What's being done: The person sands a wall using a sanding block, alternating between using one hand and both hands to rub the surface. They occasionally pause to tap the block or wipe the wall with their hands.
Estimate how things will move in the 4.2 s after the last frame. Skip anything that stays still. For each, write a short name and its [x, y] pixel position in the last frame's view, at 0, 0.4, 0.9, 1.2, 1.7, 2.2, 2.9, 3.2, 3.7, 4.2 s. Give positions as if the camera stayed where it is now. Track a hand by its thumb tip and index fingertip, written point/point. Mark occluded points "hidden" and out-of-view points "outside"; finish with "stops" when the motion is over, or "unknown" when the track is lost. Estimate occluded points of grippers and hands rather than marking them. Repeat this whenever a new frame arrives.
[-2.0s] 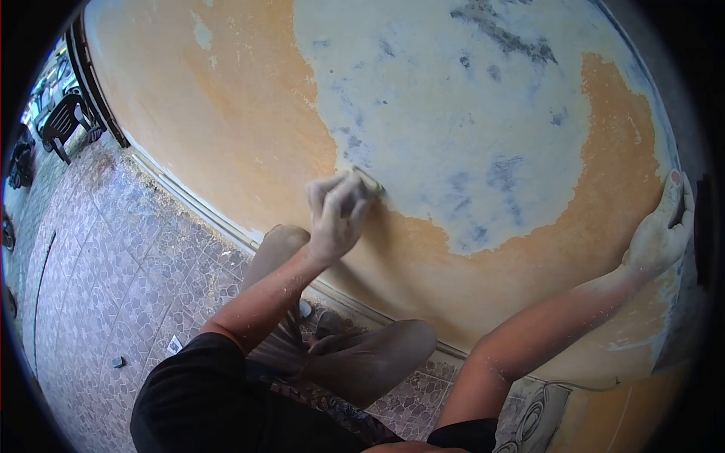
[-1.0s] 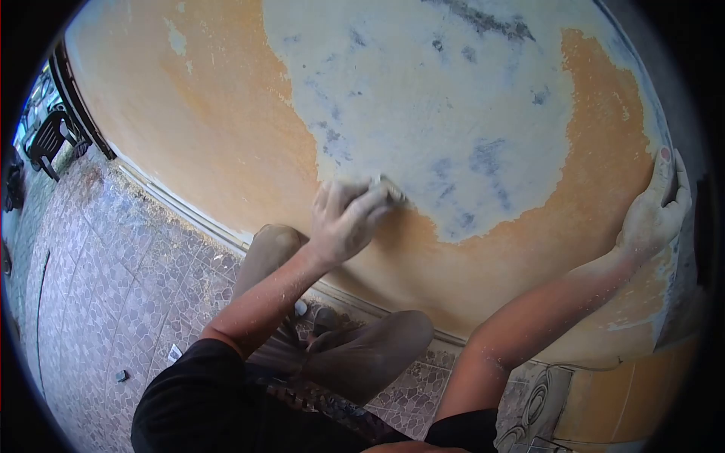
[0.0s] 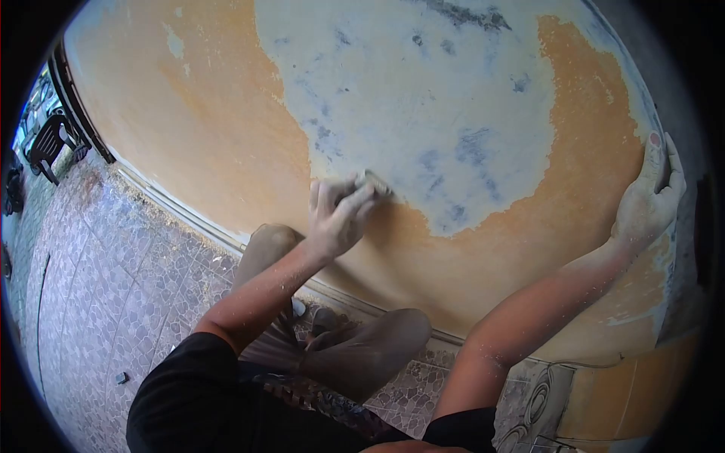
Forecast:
dark grey sanding block: [372, 188] [367, 220] [333, 169] [239, 55] [230, 68] [267, 75] [420, 194] [429, 3] [497, 51] [421, 229]
left hand: [368, 203]/[372, 191] [357, 227]/[375, 226] [337, 182]/[332, 167] [260, 53]/[237, 46] [246, 60]/[227, 58] [292, 74]/[265, 54] [430, 212]/[458, 220] [422, 26]/outside [478, 74]/[509, 49] [431, 236]/[442, 186]
right hand: [654, 131]/[664, 137] [653, 132]/[661, 136] [656, 133]/[662, 138] [654, 141]/[665, 143] [652, 136]/[662, 143] [650, 133]/[664, 141] [650, 129]/[664, 138] [649, 130]/[663, 138] [646, 132]/[663, 139] [542, 190]/[596, 189]

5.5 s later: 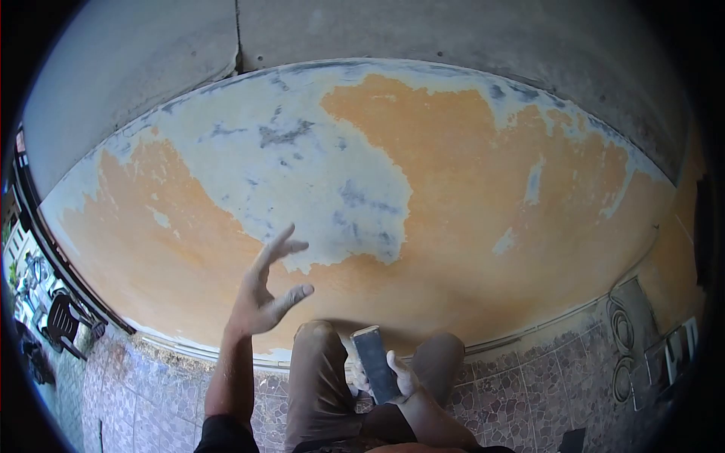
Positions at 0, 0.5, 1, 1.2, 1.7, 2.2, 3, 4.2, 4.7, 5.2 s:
dark grey sanding block: [376, 365] [412, 293] [449, 204] [413, 222] [407, 210] [400, 197] [387, 211] [370, 218] [420, 189] [402, 172]

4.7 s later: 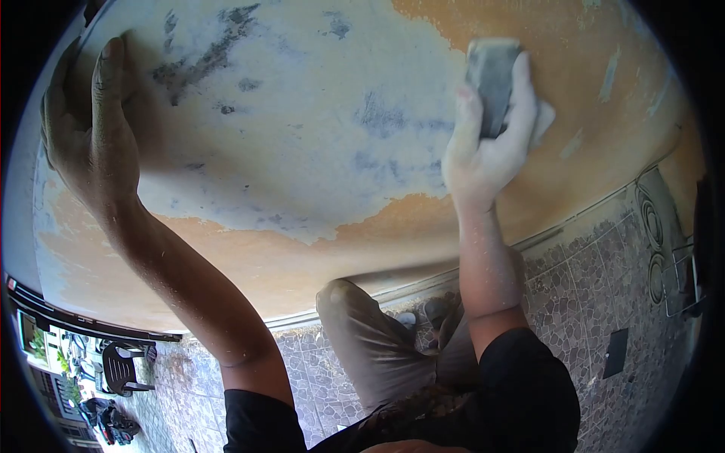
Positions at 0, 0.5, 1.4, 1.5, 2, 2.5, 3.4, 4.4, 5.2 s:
dark grey sanding block: [493, 86] [466, 61] [396, 238] [400, 209] [374, 244] [361, 237] [409, 41] [436, 155] [403, 201]
right hand: [456, 103]/[513, 73] [427, 89]/[494, 52] [384, 235]/[406, 218] [385, 210]/[418, 185] [368, 242]/[383, 225] [353, 235]/[374, 215] [359, 83]/[419, 26] [408, 171]/[447, 137] [384, 207]/[416, 186]

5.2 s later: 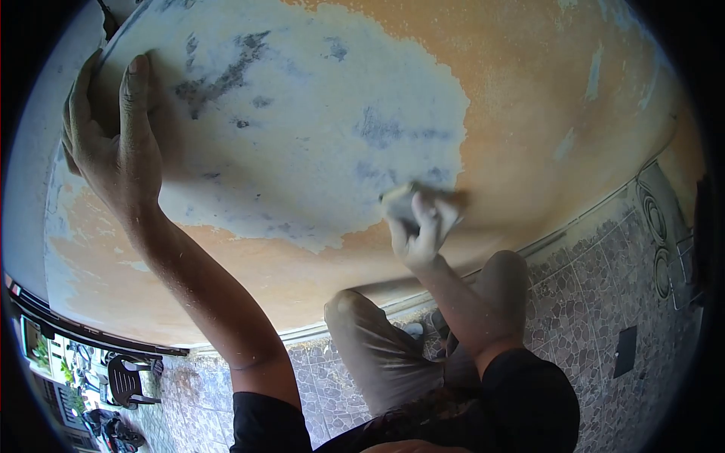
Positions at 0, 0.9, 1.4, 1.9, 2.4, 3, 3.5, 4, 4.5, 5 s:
dark grey sanding block: [404, 210] [470, 55] [454, 92] [412, 143] [341, 218] [378, 237] [428, 230] [400, 252] [311, 9] [152, 26]
left hand: [147, 59]/[99, 60] [149, 61]/[99, 59] [150, 59]/[102, 55] [148, 58]/[103, 58] [141, 65]/[93, 60] [140, 73]/[88, 64] [371, 232]/[337, 171] [334, 264]/[336, 174] [339, 26]/outside [201, 2]/outside
right hand: [387, 216]/[416, 194] [432, 83]/[485, 51] [420, 113]/[467, 80] [389, 160]/[426, 122] [351, 210]/[345, 187] [375, 248]/[372, 215] [446, 184]/[390, 203] [434, 194]/[389, 205] unknown

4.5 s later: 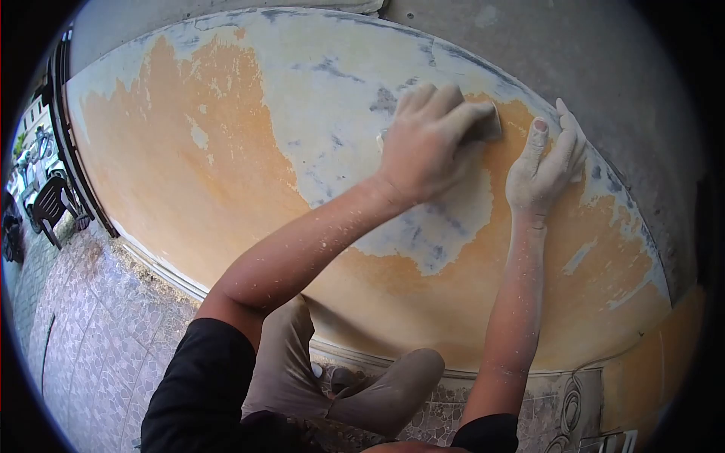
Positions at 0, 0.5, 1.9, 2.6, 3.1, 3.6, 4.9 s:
dark grey sanding block: [470, 125] [409, 44] [313, 111] [310, 134] [201, 168] [196, 181] [211, 200]
left hand: [471, 142]/[484, 108] [436, 64]/[427, 25] [329, 122]/[311, 97] [334, 151]/[316, 125] [215, 162]/[196, 160] [200, 170]/[186, 172] [211, 187]/[200, 188]
right hand: [538, 122]/[561, 106] [540, 105]/[547, 100] [550, 105]/[550, 103] [549, 101]/[550, 98] [563, 126]/[565, 111] [566, 131]/[572, 115] [536, 93]/[553, 107]

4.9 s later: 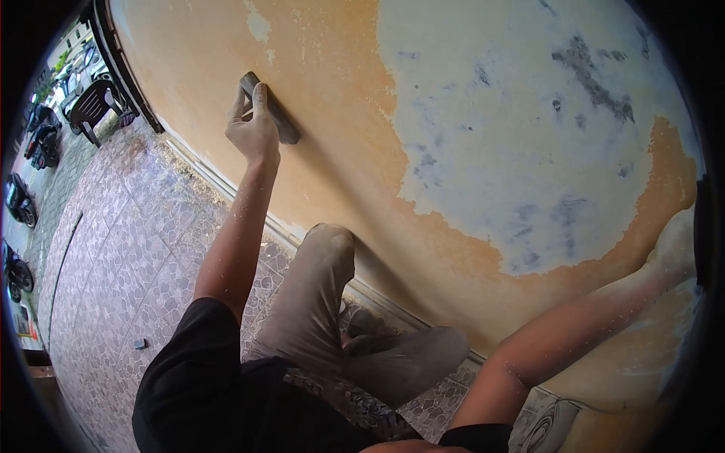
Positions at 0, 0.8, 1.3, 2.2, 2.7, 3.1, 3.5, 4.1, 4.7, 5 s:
dark grey sanding block: [265, 105] [326, 154] [334, 149] [379, 180] [355, 150] [410, 175] [436, 194] [331, 113] [399, 154] [331, 79]
left hand: [267, 90]/[253, 90] [331, 145]/[304, 127] [345, 145]/[312, 126] [392, 178]/[363, 145] [369, 146]/[333, 117] [410, 178]/[389, 139] [431, 207]/[425, 168] [362, 125]/[325, 97] [391, 156]/[373, 120] [364, 91]/[325, 59]

